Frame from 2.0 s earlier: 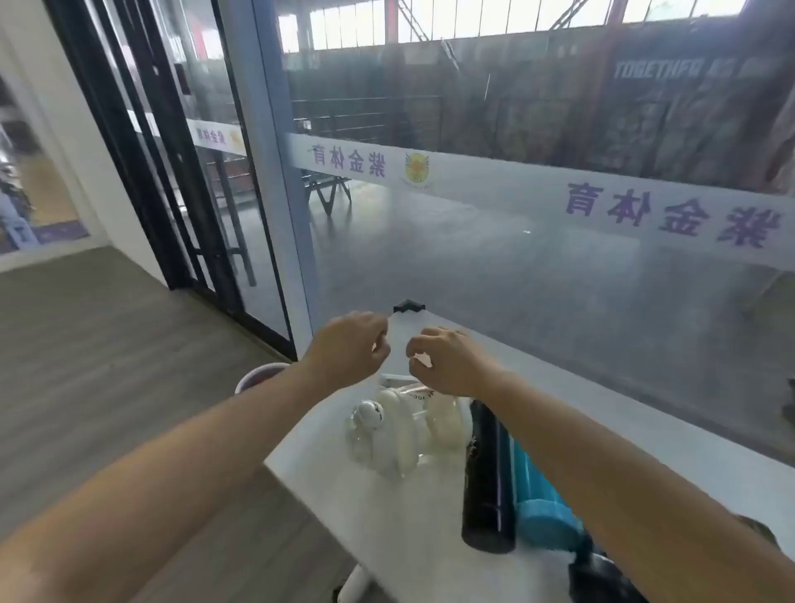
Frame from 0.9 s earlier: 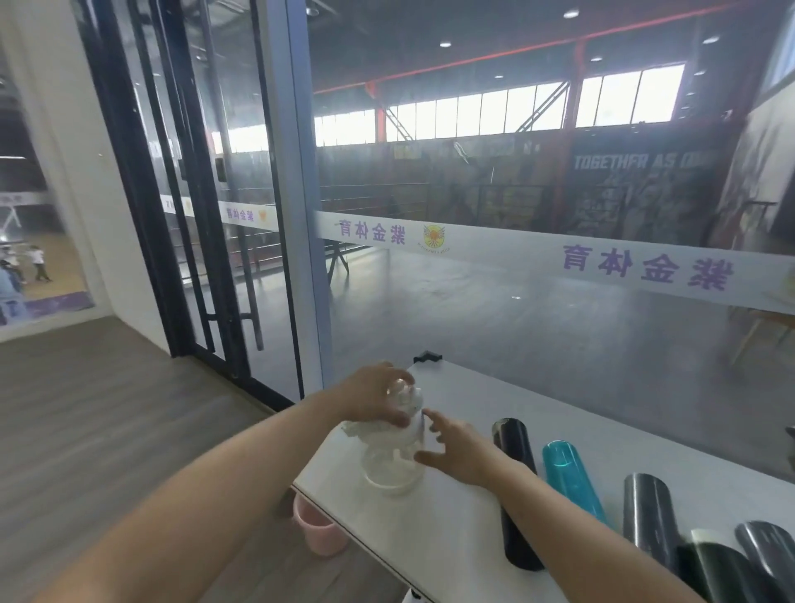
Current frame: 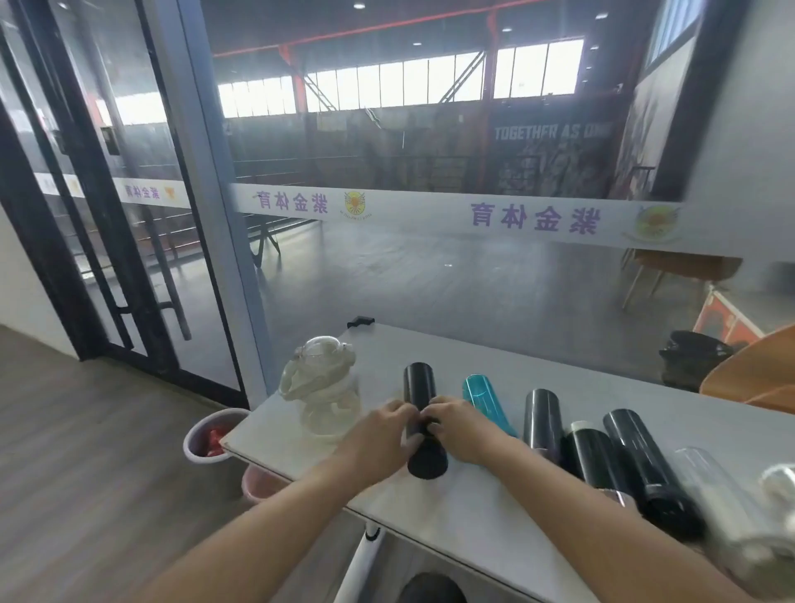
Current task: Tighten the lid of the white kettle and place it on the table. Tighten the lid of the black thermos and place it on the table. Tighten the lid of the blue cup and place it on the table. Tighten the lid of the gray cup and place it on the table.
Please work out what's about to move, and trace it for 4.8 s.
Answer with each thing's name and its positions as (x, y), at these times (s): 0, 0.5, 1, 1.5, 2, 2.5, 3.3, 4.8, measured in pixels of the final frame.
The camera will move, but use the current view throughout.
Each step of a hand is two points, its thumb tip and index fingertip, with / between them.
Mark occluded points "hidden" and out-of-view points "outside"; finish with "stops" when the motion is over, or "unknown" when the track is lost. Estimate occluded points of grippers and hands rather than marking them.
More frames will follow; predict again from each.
tall black thermos with gold print: (424, 419) (421, 414) (417, 374) (403, 368) (399, 361) stops
teal blue cup with strap: (488, 405) (488, 405) (488, 405) (488, 405) (488, 405) (488, 415) (470, 389) (460, 376)
gray cup with black lid: (543, 425) (543, 425) (543, 425) (543, 425) (543, 425) (543, 425) (543, 425) (537, 390)
left hand: (421, 433)/(419, 420) (422, 454)/(416, 423) (417, 368)/(426, 336) (400, 334)/(401, 310) (473, 414)/(471, 392) (482, 428)/(481, 413) (482, 335)/(475, 335) (527, 361)/(526, 351)
right hand: (429, 425)/(419, 417) (426, 439)/(423, 414) (432, 367)/(428, 344) (419, 340)/(414, 322) (500, 404)/(491, 391) (507, 428)/(498, 407) (484, 335)/(486, 345) (551, 369)/(549, 368)

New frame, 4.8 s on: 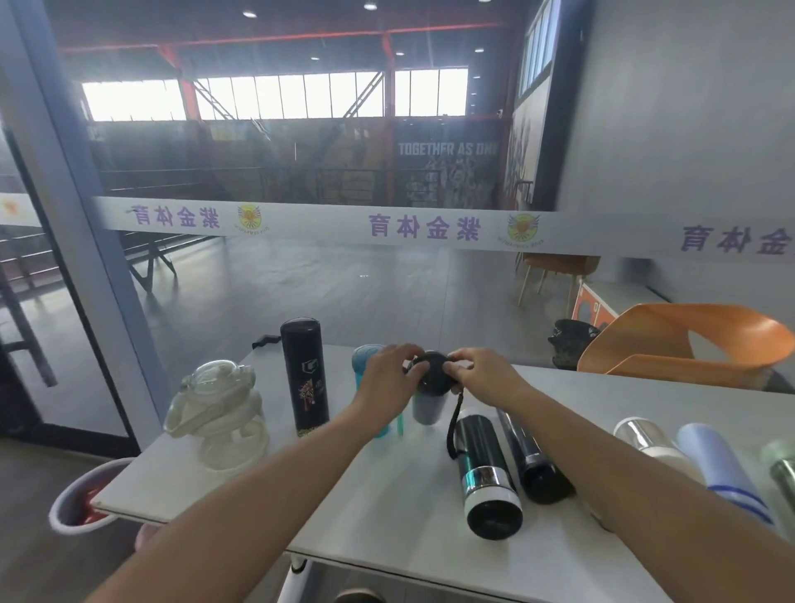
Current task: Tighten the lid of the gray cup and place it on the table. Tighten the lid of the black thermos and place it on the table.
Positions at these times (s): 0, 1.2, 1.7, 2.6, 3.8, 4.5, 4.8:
black thermos with silver band: (486, 476) (478, 476) (483, 471) (478, 408) (482, 392) stops
dark gray cup with black lid: (534, 458) (534, 458) (534, 458) (534, 458) (545, 452) (531, 443) (524, 445)
left hand: (423, 360)/(422, 352) (475, 478)/(468, 435) (485, 496)/(481, 454) (466, 350)/(457, 355) (528, 478)/(527, 457) (528, 366)/(522, 378) (514, 372)/(519, 377)
right hand: (445, 366)/(444, 365) (485, 449)/(478, 428) (488, 495)/(488, 454) (485, 349)/(492, 369) (549, 470)/(541, 448) (543, 376)/(541, 389) (527, 375)/(530, 393)

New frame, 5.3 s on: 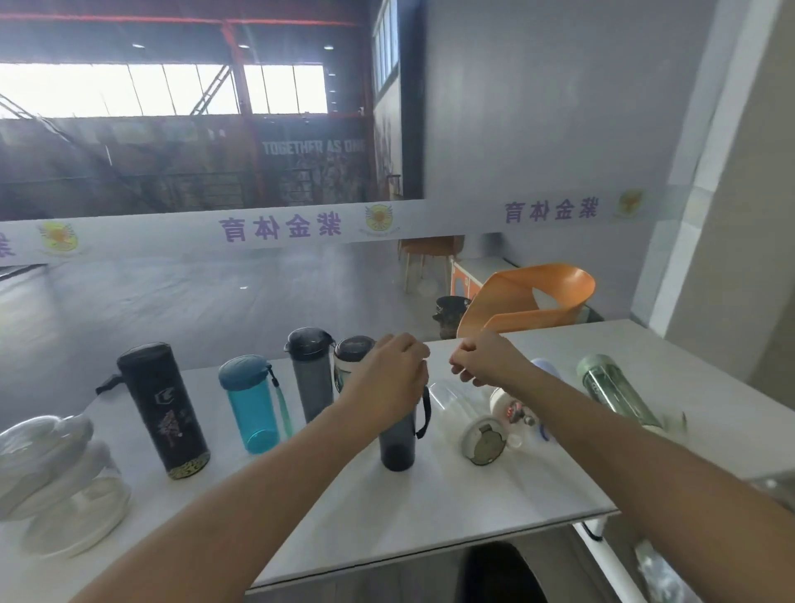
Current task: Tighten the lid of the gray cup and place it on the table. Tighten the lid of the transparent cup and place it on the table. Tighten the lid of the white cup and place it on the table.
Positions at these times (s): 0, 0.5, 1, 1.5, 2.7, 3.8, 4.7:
transparent cup with beige lid: (470, 425) (460, 402) (476, 410) (490, 391) (465, 379) stops
white cup with straw and figurine lid: (509, 407) (509, 407) (509, 407) (509, 407) (532, 398) (563, 378) (653, 375)
pale blue cup with blue ring: (544, 372) (544, 372) (544, 372) (544, 372) (544, 372) (544, 372) (577, 403)
left hand: (425, 365)/(429, 354) (492, 477)/(491, 449) (477, 449)/(481, 414) (469, 372)/(471, 367) (518, 438)/(512, 423) (529, 355)/(524, 360) (571, 421)/(563, 420)
right hand: (456, 357)/(455, 369) (492, 440)/(478, 415) (489, 430)/(469, 400) (483, 362)/(478, 375) (531, 421)/(523, 393) (547, 351)/(548, 362) (580, 407)/(571, 391)

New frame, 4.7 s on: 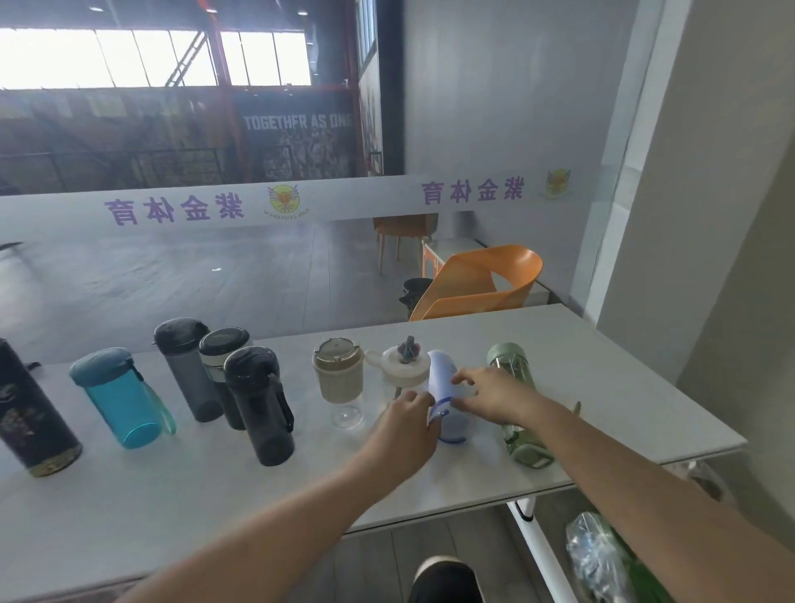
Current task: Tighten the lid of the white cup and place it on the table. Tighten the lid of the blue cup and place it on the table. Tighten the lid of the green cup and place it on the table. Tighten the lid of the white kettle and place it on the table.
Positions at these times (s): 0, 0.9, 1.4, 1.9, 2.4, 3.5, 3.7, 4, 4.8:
pale blue cup with blue ring: (445, 395) (471, 358) (466, 350) stops
green translucent bottle: (519, 408) (519, 408) (519, 408) (519, 408) (525, 403) (543, 344) (546, 343) (547, 344) (495, 335)
left hand: (436, 414)/(432, 412) (452, 340)/(456, 331) (450, 325)/(449, 321) (508, 382)/(508, 369) (530, 439)/(522, 418) (537, 289)/(529, 284) (540, 293)/(532, 276) (543, 293)/(531, 273) (99, 248)/(110, 252)
right hand: (452, 399)/(453, 382) (481, 336)/(489, 355) (475, 312)/(487, 337) (519, 369)/(523, 371) (531, 454)/(534, 407) (552, 281)/(553, 299) (559, 287)/(559, 303) (565, 283)/(565, 300) (139, 243)/(148, 248)

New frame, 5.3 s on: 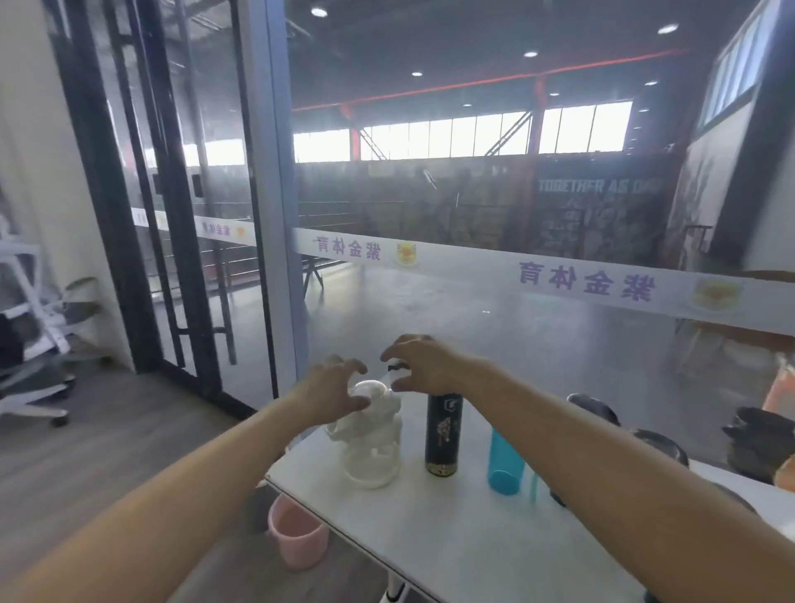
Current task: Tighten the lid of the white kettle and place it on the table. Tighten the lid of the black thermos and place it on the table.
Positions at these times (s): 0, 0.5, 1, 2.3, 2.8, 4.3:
translucent white kettle: (369, 438) (370, 429) (378, 403) (413, 353) stops
tall black thermos with gold print: (443, 429) (443, 429) (443, 429) (443, 429) (443, 429) (453, 405)
left hand: (371, 403)/(364, 371) (377, 416)/(362, 375) (366, 391)/(372, 358) (400, 346)/(406, 315) (398, 342)/(406, 314) (449, 422)/(439, 396)
right hand: (390, 385)/(381, 355) (381, 393)/(359, 373) (389, 375)/(369, 358) (424, 348)/(417, 324) (423, 345)/(419, 320) (451, 377)/(450, 350)

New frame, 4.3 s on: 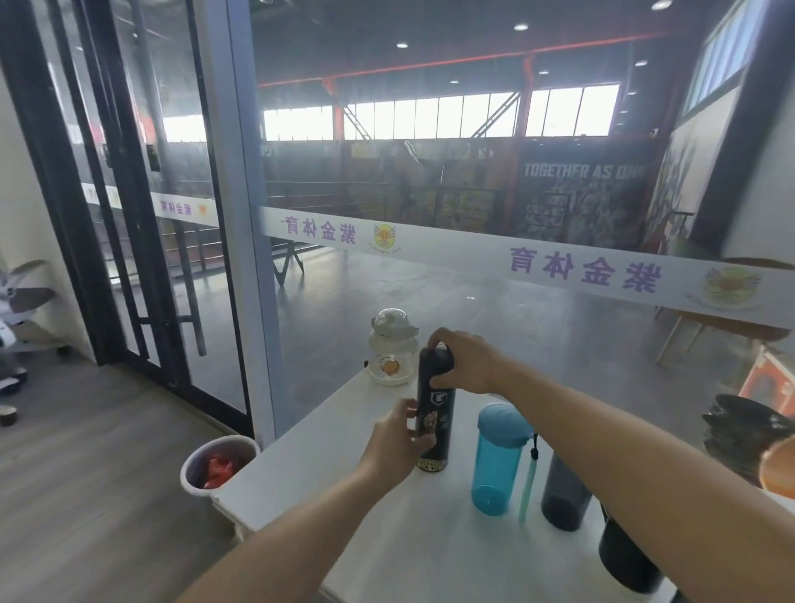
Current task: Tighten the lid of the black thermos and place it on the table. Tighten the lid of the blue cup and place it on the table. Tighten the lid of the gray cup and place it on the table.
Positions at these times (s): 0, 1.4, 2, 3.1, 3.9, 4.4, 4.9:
tall black thermos with gold print: (435, 409) (445, 346) stops
teal blue cup with strap: (498, 459) (498, 459) (494, 462) (489, 379) (505, 373) stops
gray cup with black lid: (566, 492) (566, 492) (566, 492) (566, 492) (572, 466) (568, 440) (554, 399)
left hand: (429, 435)/(418, 403) (455, 389)/(455, 380) (480, 435)/(480, 415) (461, 369)/(478, 343) (569, 411)/(570, 392) (552, 406)/(573, 382) (523, 368)/(552, 349)
right hand: (432, 382)/(431, 350) (469, 326)/(472, 320) (495, 446)/(487, 410) (490, 363)/(485, 342) (581, 431)/(570, 395) (576, 420)/(566, 385) (554, 378)/(550, 349)

